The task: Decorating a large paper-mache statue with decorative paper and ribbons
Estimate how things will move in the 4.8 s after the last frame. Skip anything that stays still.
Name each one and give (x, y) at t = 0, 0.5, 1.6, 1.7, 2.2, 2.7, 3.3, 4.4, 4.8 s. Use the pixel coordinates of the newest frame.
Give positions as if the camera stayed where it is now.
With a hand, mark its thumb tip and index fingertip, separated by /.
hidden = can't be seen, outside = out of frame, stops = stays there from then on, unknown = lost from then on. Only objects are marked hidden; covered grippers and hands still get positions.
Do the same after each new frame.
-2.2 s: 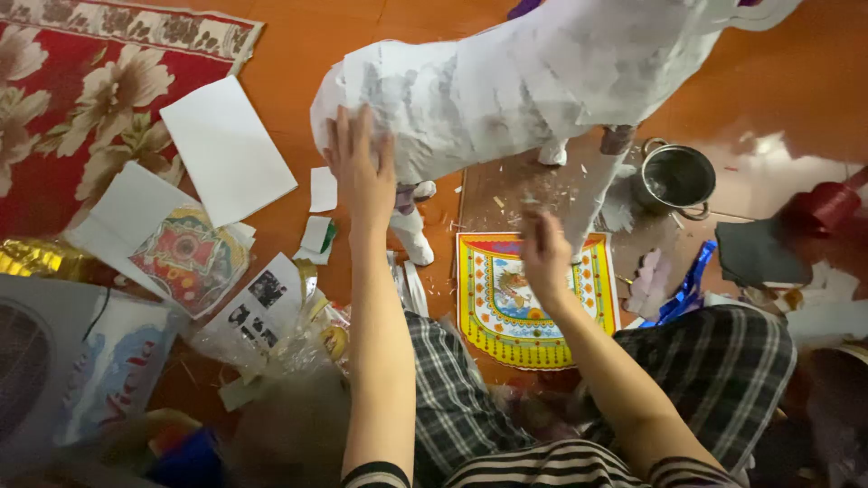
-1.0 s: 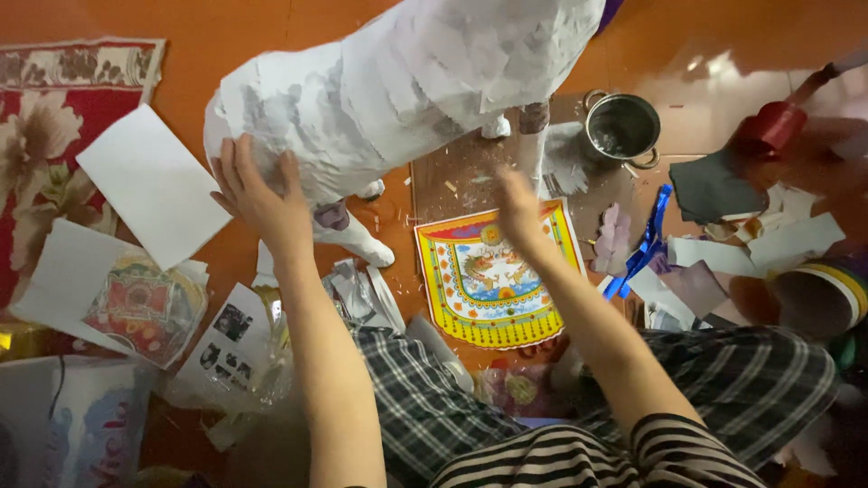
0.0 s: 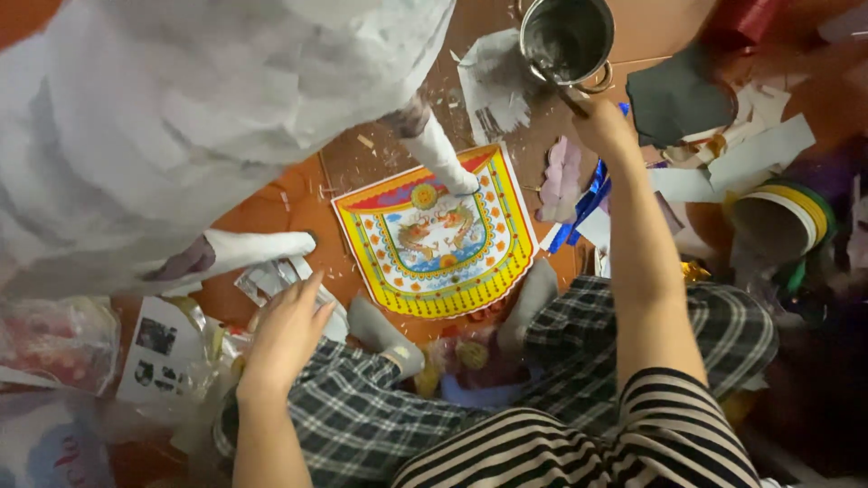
glue chopsticks: (563, 89) (528, 240) (482, 284) (482, 259) (481, 272) (483, 292) (582, 104) (582, 69) (582, 69)
purple scalloped paper cutout: (559, 179) (559, 179) (559, 179) (559, 179) (559, 179) (559, 179) (559, 179) (559, 179) (575, 165)
left hand: (334, 305)/(321, 271) (372, 269)/(364, 252) (401, 272)/(401, 237) (397, 272)/(401, 236) (395, 275)/(399, 237) (386, 270)/(395, 238) (403, 263)/(404, 230) (413, 258)/(409, 227) (416, 252)/(410, 225)
right hand: (563, 114)/(572, 112) (523, 253)/(526, 237) (509, 322)/(496, 293) (500, 296)/(489, 267) (510, 323)/(495, 286) (508, 339)/(493, 309) (595, 139)/(607, 116) (572, 178)/(577, 176) (591, 182)/(593, 168)

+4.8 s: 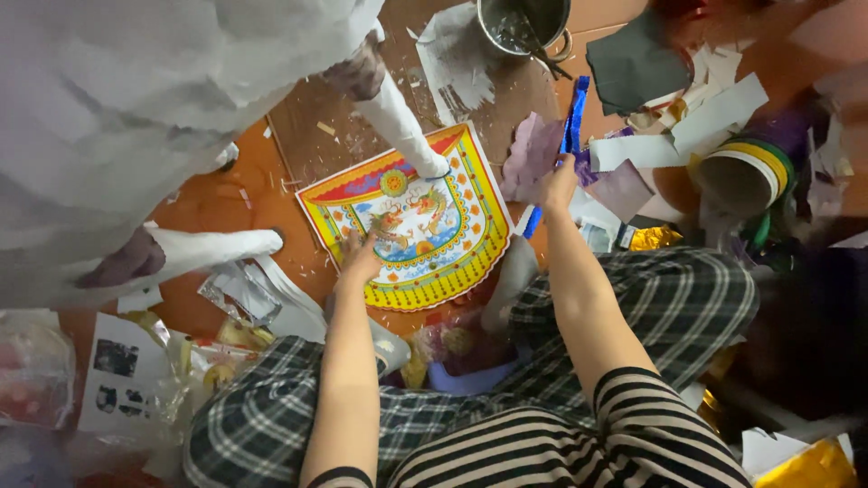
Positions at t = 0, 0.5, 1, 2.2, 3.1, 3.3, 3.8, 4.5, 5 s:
yellow dragon-print decorative paper: (407, 221) (407, 221) (407, 221) (407, 221) (402, 222) (407, 233) (445, 211) (379, 342) (255, 354)
purple scalloped paper cutout: (540, 156) (432, 227) (370, 219) (354, 209) (203, 254) stops
left hand: (383, 259)/(375, 231) (376, 231)/(357, 209) (369, 214)/(367, 197) (367, 202)/(356, 187) (339, 221)/(327, 205) (351, 245)/(335, 225) (403, 231)/(382, 209) (355, 428)/(360, 366) (113, 429)/(111, 411)
right hand: (557, 172)/(557, 158) (435, 243)/(425, 217) (402, 222)/(398, 204) (431, 296)/(430, 290) (443, 314)/(439, 306) (457, 307)/(455, 304) (569, 267)/(568, 265) (410, 297)/(354, 241) (254, 352)/(270, 321)

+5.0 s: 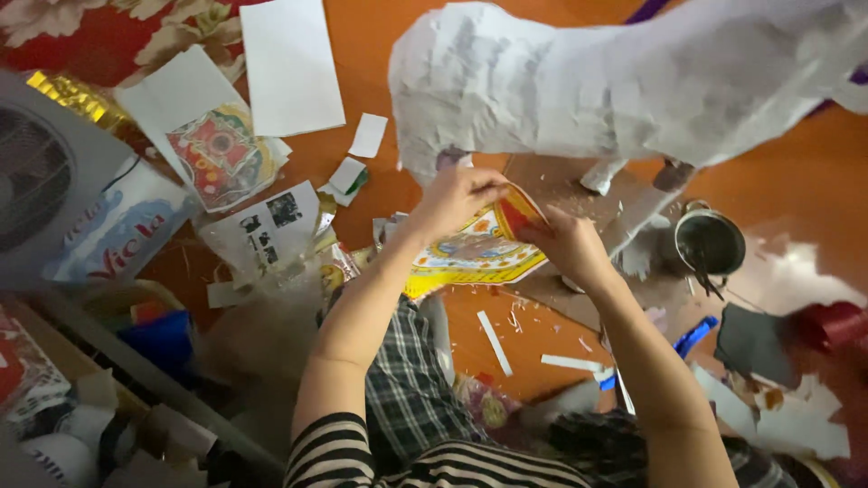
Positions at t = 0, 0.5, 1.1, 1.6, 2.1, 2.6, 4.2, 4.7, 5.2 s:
white paper-mache horse statue: (604, 95) (604, 95) (604, 95) (604, 95) (604, 95) (604, 95) (550, 81) (509, 126) (509, 126)
yellow dragon-print decorative paper: (481, 248) (495, 200) (531, 172) (534, 167) (542, 173) (534, 174) stops
left hand: (502, 196)/(511, 190) (380, 118)/(381, 124) (404, 103)/(396, 115) (410, 98)/(407, 105) (461, 90)/(463, 68) (595, 75)/(584, 44) (429, 93)/(394, 33) (411, 64)/(391, 19) (483, 131)/(462, 108)
right hand: (520, 237)/(541, 231) (648, 201)/(650, 200) (695, 147)/(692, 170) (699, 148)/(696, 171) (697, 152)/(698, 159) (714, 149)/(708, 171) (570, 117)/(579, 79) unknown

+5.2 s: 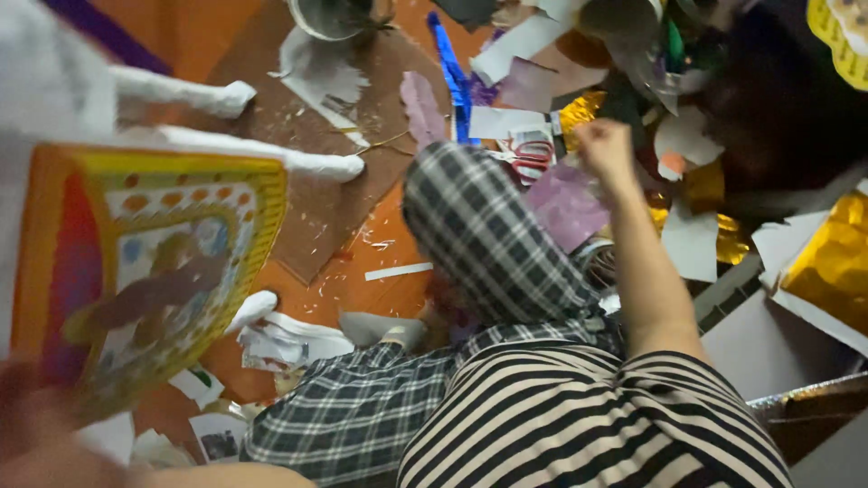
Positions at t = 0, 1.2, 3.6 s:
left hand: (42, 389)/(3, 409) (268, 319)/(247, 288) (301, 392)/(291, 389)
right hand: (576, 125)/(578, 142) (439, 108)/(429, 98) (362, 160)/(348, 148)

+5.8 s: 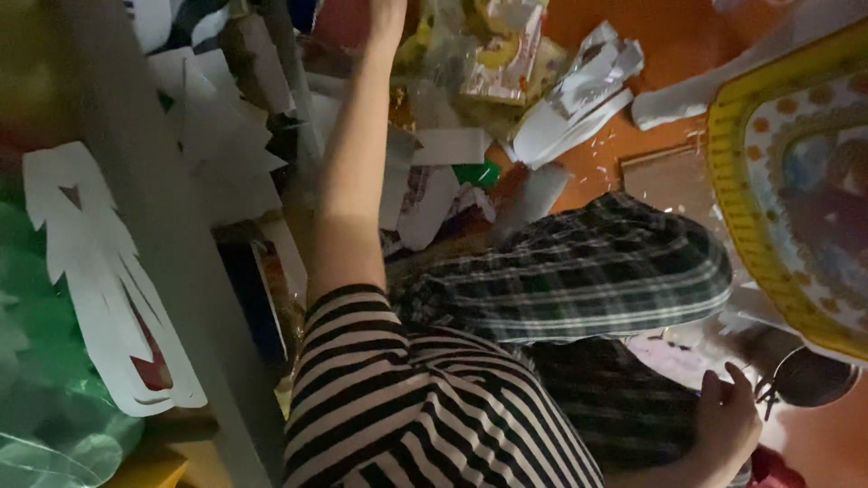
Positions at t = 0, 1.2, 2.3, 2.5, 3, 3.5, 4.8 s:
left hand: outside (436, 166)/(424, 170) (434, 186)/(417, 188) (420, 189)/(411, 194) (367, 135)/(373, 142) (390, 156)/(395, 145) (397, 154)/(395, 155)
right hand: (711, 377)/(728, 365) (710, 386)/(720, 372) (714, 388)/(726, 372) (715, 383)/(724, 368) (714, 379)/(723, 364) (719, 386)/(726, 366) (709, 402)/(724, 392)

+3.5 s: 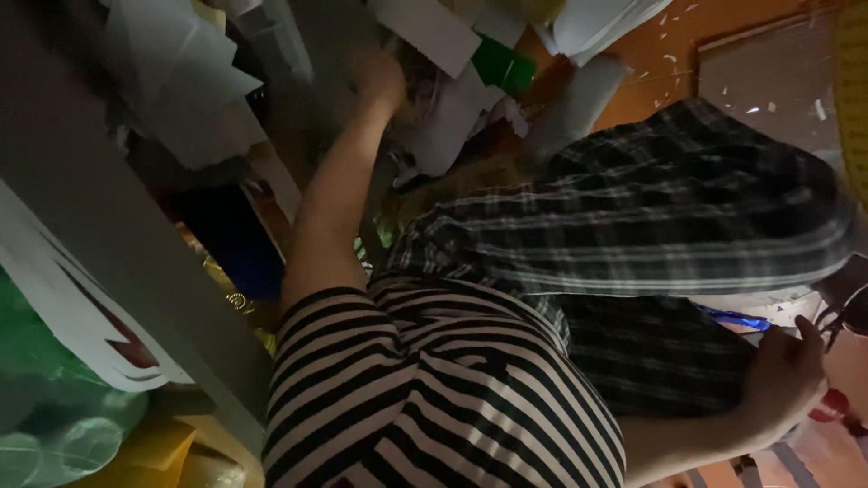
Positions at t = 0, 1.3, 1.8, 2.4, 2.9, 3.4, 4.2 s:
glue chopsticks: (837, 323) (837, 323) (837, 323) (858, 327) (838, 280) (810, 279) (866, 389)
right hand: (783, 339)/(797, 317) (769, 360)/(788, 348) (773, 364)/(803, 356) (854, 375)/outside (859, 335)/(843, 330) (806, 327)/(806, 317) outside

